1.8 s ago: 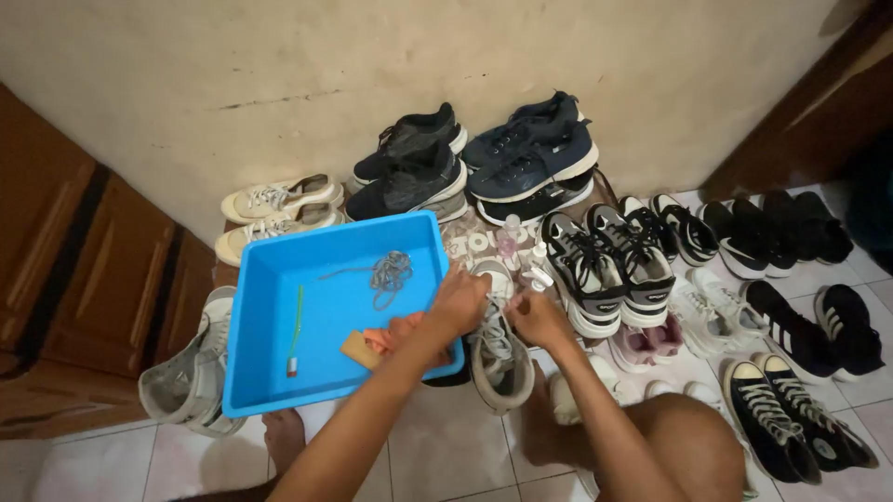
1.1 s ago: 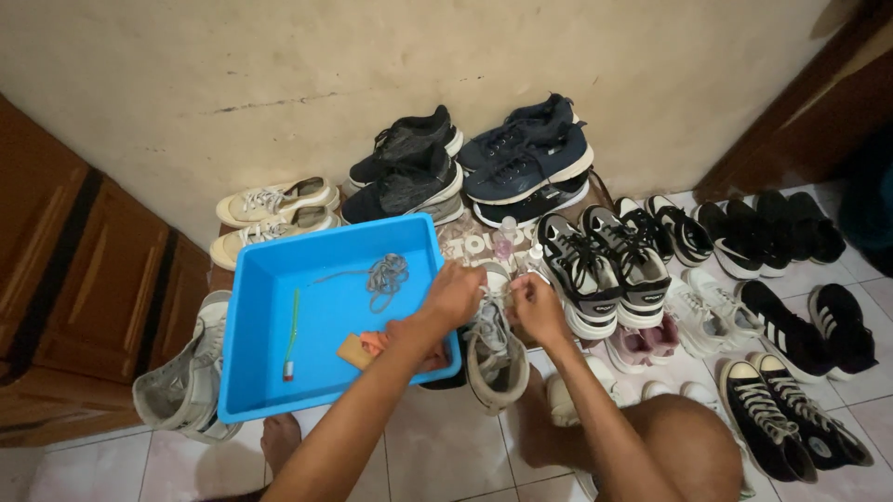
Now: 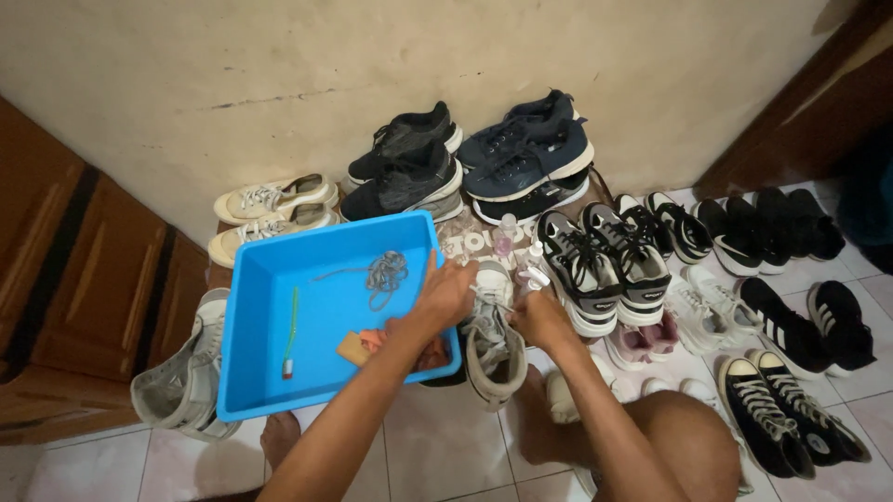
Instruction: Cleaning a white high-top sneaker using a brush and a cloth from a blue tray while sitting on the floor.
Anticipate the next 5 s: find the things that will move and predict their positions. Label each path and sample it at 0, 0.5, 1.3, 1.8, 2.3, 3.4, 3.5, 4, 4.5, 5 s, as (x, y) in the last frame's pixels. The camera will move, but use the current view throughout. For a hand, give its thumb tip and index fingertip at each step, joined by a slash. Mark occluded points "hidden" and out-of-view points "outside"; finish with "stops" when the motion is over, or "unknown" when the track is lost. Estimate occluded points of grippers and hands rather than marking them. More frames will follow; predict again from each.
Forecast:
off-white shoelace: (490, 308) (491, 304) (494, 290) (490, 299) (491, 286) (488, 299) (487, 291) (493, 304) (491, 291) (500, 304)
left hand: (467, 291)/(469, 284) (466, 283)/(471, 285) (475, 271)/(471, 269) (460, 297)/(458, 287) (462, 265)/(469, 257) (469, 277)/(473, 272) (466, 261)/(471, 261) (460, 284)/(461, 287) (459, 273)/(457, 260) (492, 346)/(493, 328)
right hand: (514, 320)/(514, 315) (512, 285)/(514, 283) (518, 283)/(517, 284) (518, 296)/(521, 298) (523, 276)/(514, 276) (515, 288)/(514, 293) (517, 275)/(514, 281) (531, 304)/(535, 308) (520, 281)/(523, 279) (499, 310)/(505, 300)

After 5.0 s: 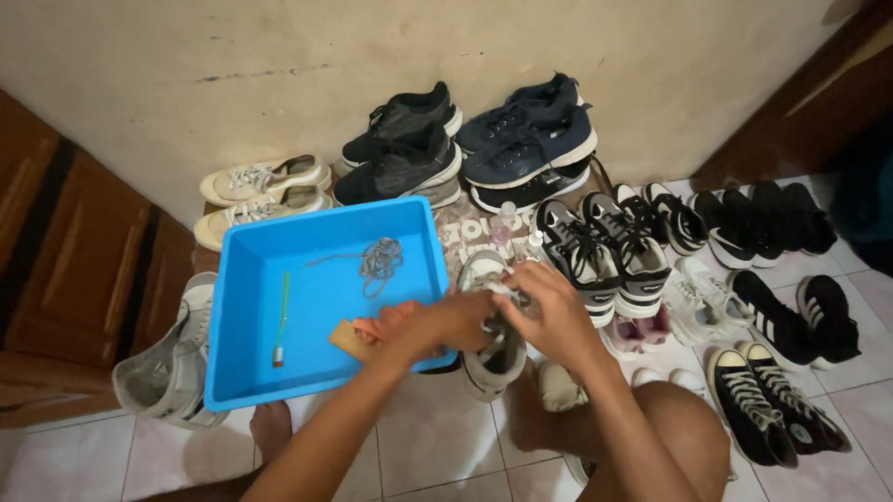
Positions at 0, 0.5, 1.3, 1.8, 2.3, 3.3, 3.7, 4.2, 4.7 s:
off-white shoelace: (498, 296) (487, 302) (497, 305) (493, 307) (492, 312) (493, 318) (492, 324) (492, 315) (489, 317)
left hand: (488, 337)/(489, 319) (463, 283)/(470, 284) (491, 298)/(486, 296) (477, 298)/(477, 292) (479, 305)/(479, 295) (481, 296)/(479, 292) (495, 291)/(482, 288) (485, 292)/(487, 286) (478, 296)/(484, 286)
right hand: (498, 302)/(505, 292) (522, 285)/(521, 278) (506, 298)/(500, 297) (494, 321)/(501, 295) (509, 296)/(499, 298) (501, 304)/(500, 296) (504, 303)/(503, 302) (507, 297)/(506, 295) (505, 293)/(497, 299)

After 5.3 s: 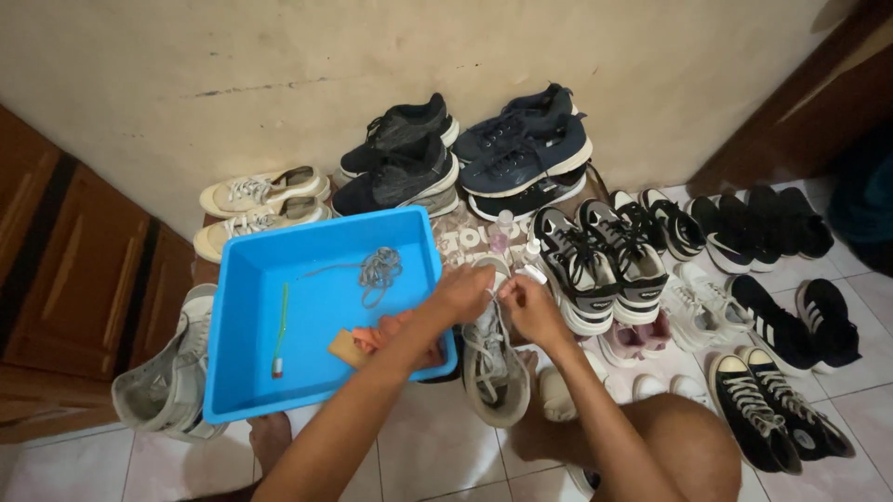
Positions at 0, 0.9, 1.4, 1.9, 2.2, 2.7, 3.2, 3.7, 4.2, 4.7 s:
off-white shoelace: (490, 315) (489, 305) (492, 291) (489, 305) (492, 304) (491, 306) (489, 292) (489, 298) (494, 277) (490, 296)
left hand: (483, 296)/(487, 286) (469, 283)/(468, 274) (481, 268)/(480, 266) (469, 274)/(477, 266) (471, 278)/(470, 276) (468, 294)/(470, 291) (475, 269)/(474, 264) (470, 289)/(470, 293) (477, 274)/(479, 259) (473, 285)/(469, 289)
right hand: (505, 297)/(500, 297) (512, 286)/(515, 285) (508, 285)/(509, 279) (514, 304)/(509, 297) (513, 305)/(513, 301) (509, 295)/(514, 293) (513, 283)/(512, 281) (506, 297)/(509, 301) (517, 272)/(522, 279) (516, 306)/(516, 312)

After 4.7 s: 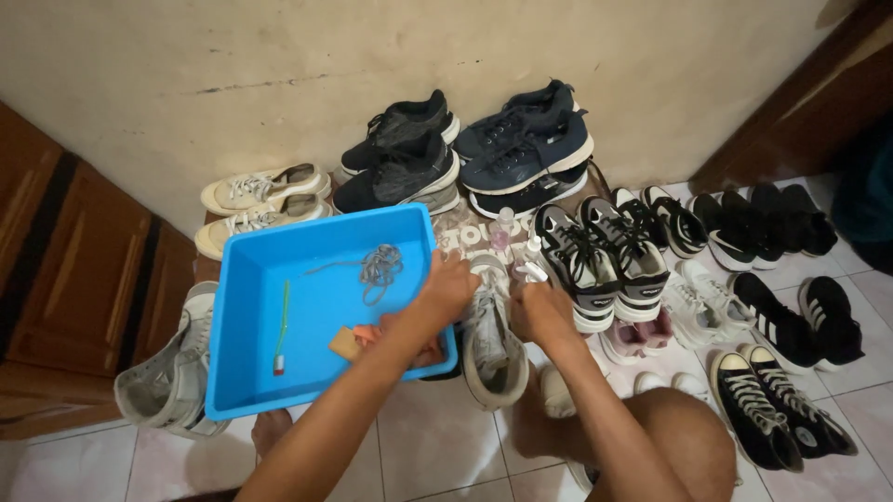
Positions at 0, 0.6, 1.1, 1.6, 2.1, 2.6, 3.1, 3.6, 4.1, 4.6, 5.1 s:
off-white shoelace: (490, 294) (494, 275) (493, 297) (492, 287) (489, 274) (489, 282) (492, 272) (496, 301) (486, 301) (490, 313) (493, 316)
left hand: (473, 283)/(469, 287) (475, 260)/(473, 261) (470, 291)/(469, 298) (467, 282)/(473, 273) (460, 259)/(462, 242) (460, 280)/(459, 281) (465, 253)/(460, 256) (488, 313)/(481, 330) (511, 364)/(501, 361) (482, 292)/(497, 274) (475, 287)/(480, 278)
right hand: (516, 304)/(516, 310) (519, 262)/(511, 267) (515, 301)/(520, 300) (512, 290)/(508, 289) (512, 270)/(507, 279) (526, 254)/(520, 260) (514, 269)/(508, 273) (522, 323)/(505, 314) (522, 301)/(503, 289) (493, 315)/(500, 301) (492, 321)/(503, 297)

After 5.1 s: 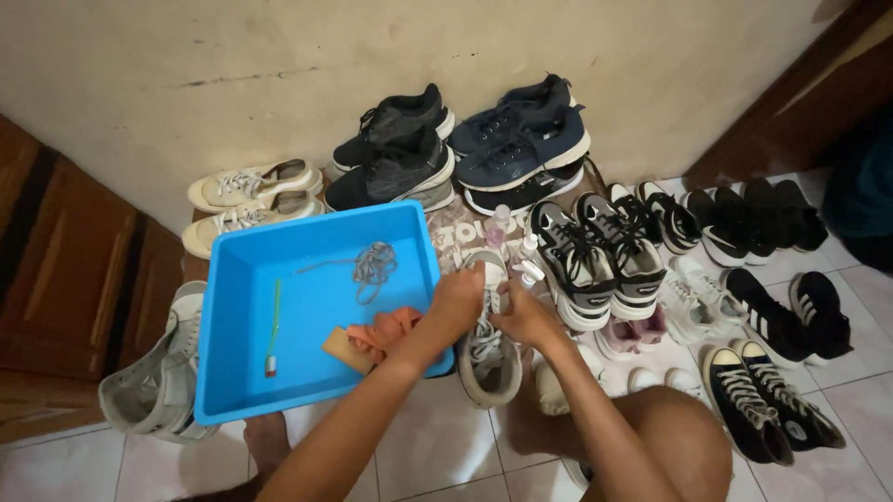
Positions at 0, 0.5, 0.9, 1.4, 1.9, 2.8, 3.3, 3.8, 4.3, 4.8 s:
off-white shoelace: (488, 315) (491, 312) (486, 312) (487, 318) (486, 328) (488, 335) (493, 323) (498, 306) (508, 303) (508, 293)
left hand: (471, 286)/(476, 277) (479, 293)/(476, 286) (480, 294)/(472, 288) (483, 285)/(483, 281) (483, 289)/(483, 283) (487, 295)/(486, 283) (478, 300)/(480, 286) (480, 302)/(477, 283) (476, 296)/(476, 281) (473, 292)/(476, 282)
right hand: (488, 321)/(499, 296) (501, 303)/(494, 300) (493, 296)/(488, 292) (498, 298)/(498, 293) (491, 302)/(499, 297) (499, 301)/(496, 298) (506, 306)/(508, 304) (516, 298)/(521, 310) (525, 313)/(534, 306) (528, 282)/(529, 283)

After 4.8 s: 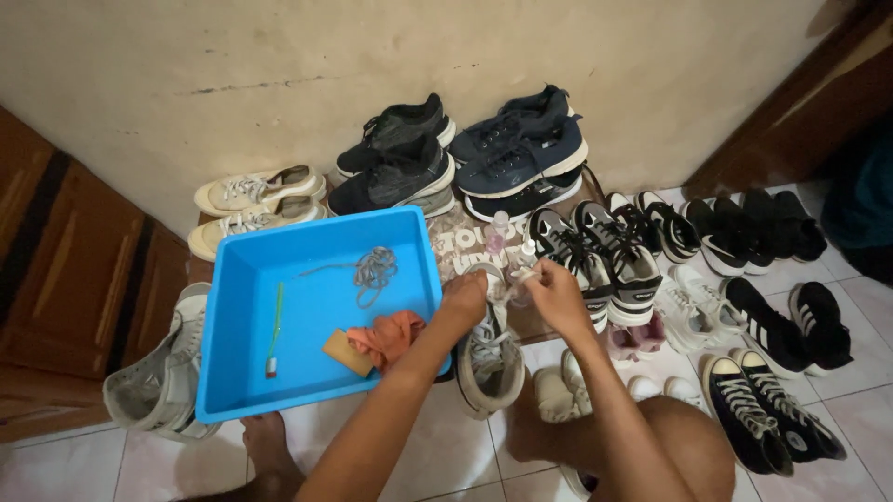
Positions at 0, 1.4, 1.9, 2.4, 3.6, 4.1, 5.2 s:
off-white shoelace: (508, 294) (507, 298) (502, 295) (499, 298) (484, 315) (483, 310) (477, 306)
left hand: (474, 294)/(477, 285) (478, 296)/(480, 284) (476, 297)/(479, 285) (476, 295)/(479, 284) (483, 274)/(485, 276) (484, 277)/(478, 275) (456, 269)/(456, 270)
right hand: (528, 284)/(529, 285) (523, 288)/(524, 297) (521, 283)/(515, 285) (511, 271)/(517, 288) (494, 315)/(506, 321) stops

